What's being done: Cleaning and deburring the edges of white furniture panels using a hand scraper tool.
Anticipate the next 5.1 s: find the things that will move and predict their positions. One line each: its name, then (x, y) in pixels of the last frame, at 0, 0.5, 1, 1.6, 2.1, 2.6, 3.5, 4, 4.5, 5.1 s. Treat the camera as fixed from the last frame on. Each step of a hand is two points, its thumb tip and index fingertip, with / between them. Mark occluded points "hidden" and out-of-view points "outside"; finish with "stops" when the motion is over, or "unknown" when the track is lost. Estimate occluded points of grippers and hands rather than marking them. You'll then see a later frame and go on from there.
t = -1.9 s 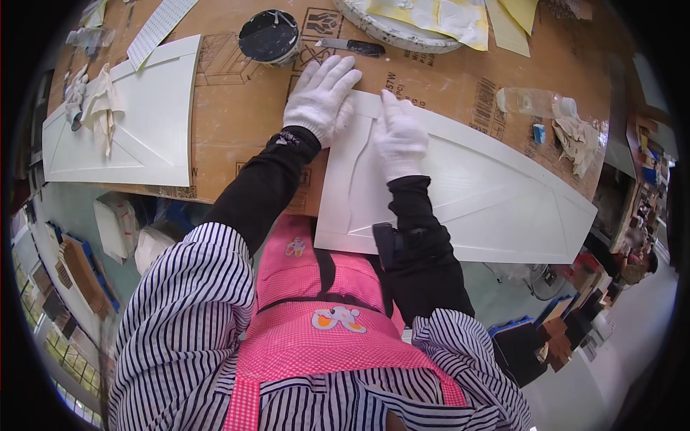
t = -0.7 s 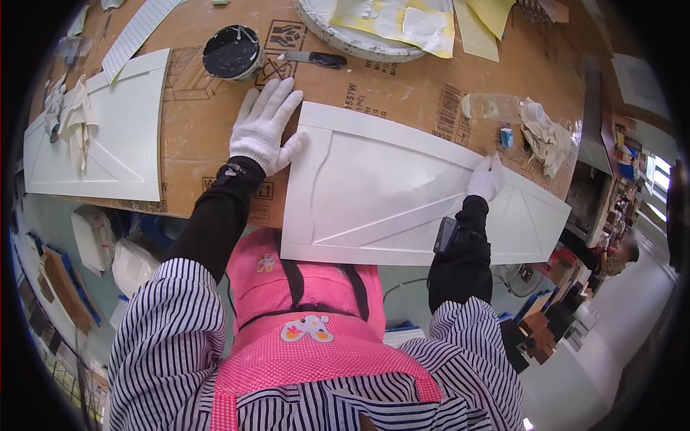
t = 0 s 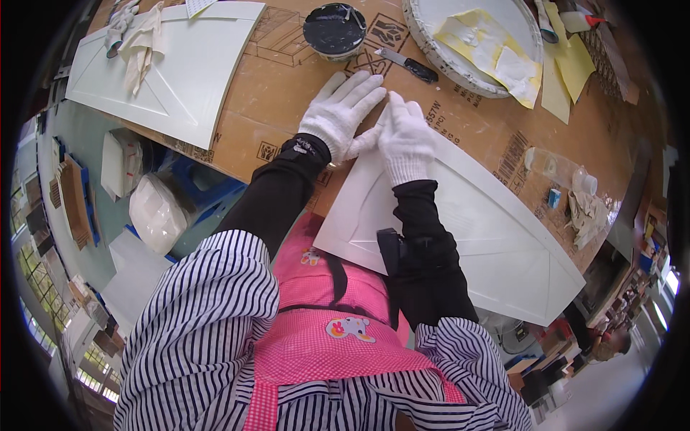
small metal scraper blade: (388, 95) (433, 112) (494, 162) (537, 208) (382, 90) (391, 118) (399, 125) (386, 112) (396, 119) (398, 129)
left hand: (374, 130)/(382, 89) (374, 127)/(370, 78) (368, 128)/(367, 80) (360, 123)/(367, 77) (378, 126)/(377, 78) (374, 124)/(374, 78) (372, 124)/(373, 79) (363, 114)/(375, 81) (361, 107)/(377, 80) (362, 107)/(376, 80)
right hand: (401, 119)/(403, 103) (434, 128)/(440, 114) (496, 174)/(503, 163) (535, 212)/(538, 206) (399, 107)/(399, 88) (396, 138)/(399, 112) (395, 140)/(398, 117) (395, 127)/(396, 103) (395, 153)/(386, 123) (401, 159)/(389, 132)

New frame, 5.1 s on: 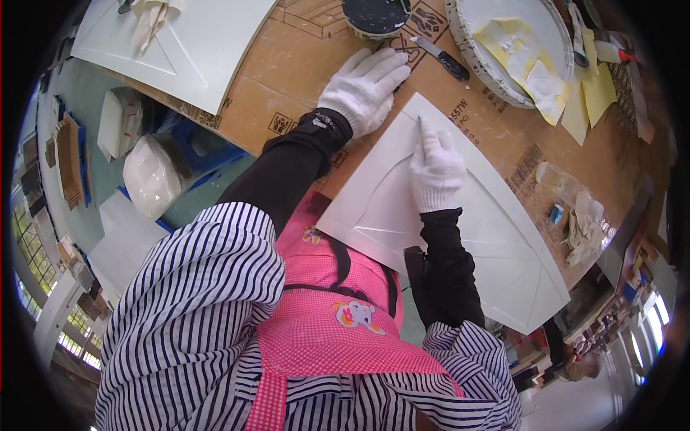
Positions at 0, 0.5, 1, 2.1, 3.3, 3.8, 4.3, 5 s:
small metal scraper blade: (419, 121) (394, 151) (404, 148) hidden (353, 193) (349, 193) (353, 181) (385, 158)
left hand: (387, 92)/(407, 67) (400, 110)/(404, 66) stops
right hand: (417, 151)/(411, 122) (413, 173)/(401, 147) (430, 162)/(422, 133) (388, 188)/(372, 166) (365, 216)/(354, 192) (363, 214)/(353, 191) (367, 205)/(355, 180) (403, 180)/(388, 158)

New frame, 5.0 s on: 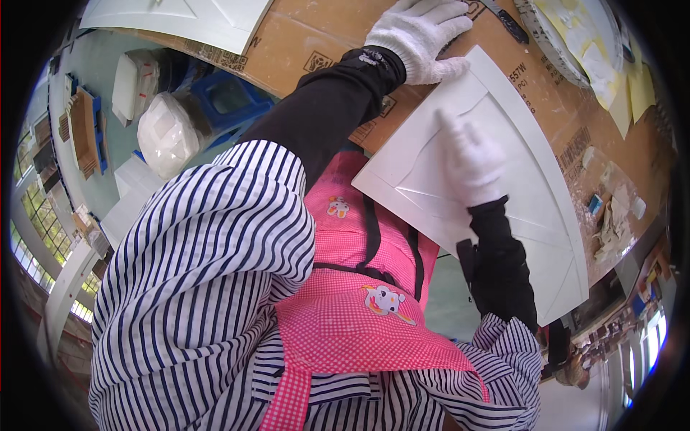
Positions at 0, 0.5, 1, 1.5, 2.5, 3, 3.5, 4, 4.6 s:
small metal scraper blade: (438, 114) (388, 174) (387, 178) (385, 181) (377, 170) (393, 181) (380, 168) (380, 173) (384, 175)
right hand: (454, 142)/(442, 113) (417, 189)/(396, 170) (438, 166)/(417, 140) (425, 193)/(393, 180) (386, 188)/(384, 166) (385, 197)/(397, 172) (371, 192)/(390, 173) (372, 188)/(390, 177) (375, 190)/(395, 180)

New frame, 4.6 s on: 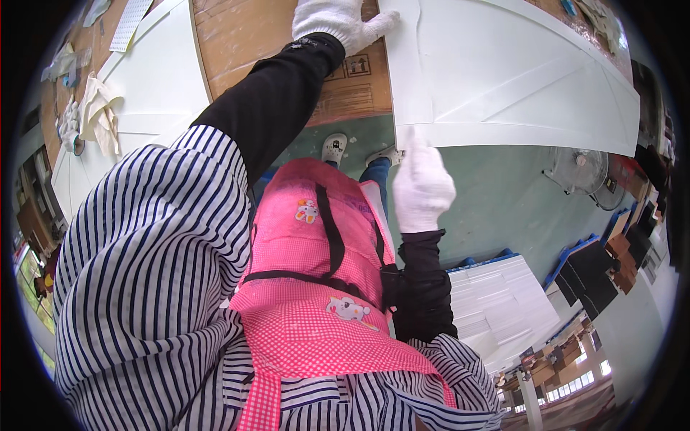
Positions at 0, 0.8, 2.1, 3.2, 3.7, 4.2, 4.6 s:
small metal scraper blade: (410, 131) (455, 134) (423, 130) (559, 128) (552, 124) (501, 123) (481, 124)
left hand: (390, 15)/outside (395, 15)/outside (388, 17)/outside (377, 11)/outside (369, 10)/outside (369, 14)/outside (366, 20)/outside
right hand: (415, 151)/(422, 128) (450, 147)/(457, 126) (429, 152)/(429, 126) (555, 137)/(559, 124) (548, 136)/(553, 121) (516, 133)/(507, 120) (501, 134)/(496, 124)

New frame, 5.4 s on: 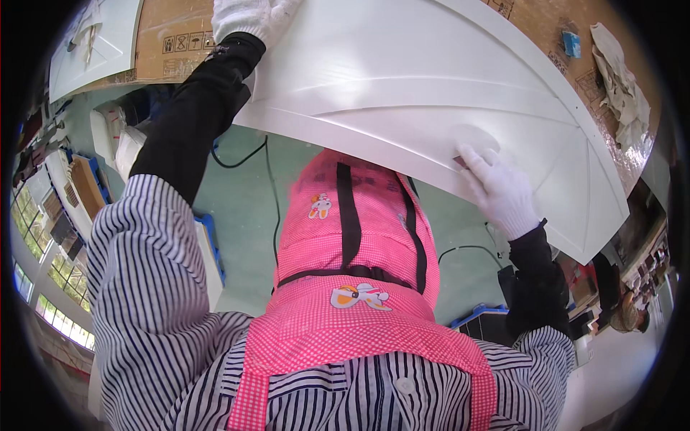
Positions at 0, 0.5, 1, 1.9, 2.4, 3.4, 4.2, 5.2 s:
small metal scraper blade: (459, 161) (410, 155) (347, 130) (369, 135) (362, 148) (424, 148) (354, 131) (414, 154)
right hand: (470, 170)/(464, 144) (432, 171)/(414, 142) (370, 145)/(353, 116) (382, 142)/(375, 126) (373, 159)/(365, 139) (432, 157)/(428, 141) (381, 147)/(365, 126) (437, 168)/(426, 156)

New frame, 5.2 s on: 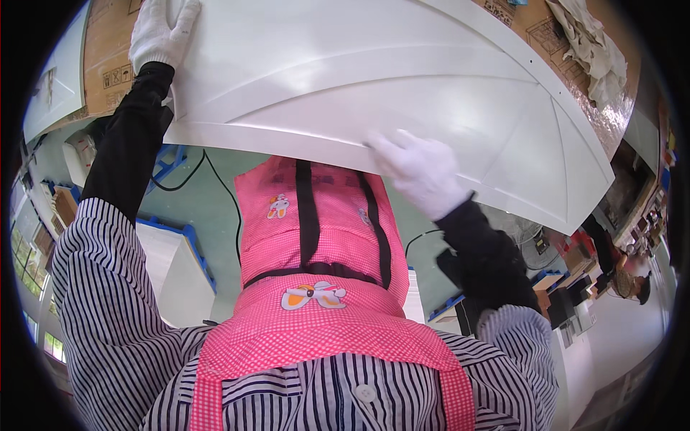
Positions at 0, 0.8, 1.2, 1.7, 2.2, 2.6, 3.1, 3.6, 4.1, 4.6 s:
small metal scraper blade: (367, 144) (468, 177) (474, 180) (482, 183) (335, 138) (448, 169) (448, 167) (394, 153) (380, 146) (352, 141)
right hand: (393, 156)/(380, 145) (488, 191)/(473, 171) (328, 140)/(319, 132) (497, 195)/(483, 177) (364, 148)/(348, 133) (468, 183)/(454, 162) (471, 181)/(453, 160) (420, 164)/(403, 146) (408, 159)/(386, 139) (379, 149)/(361, 133)

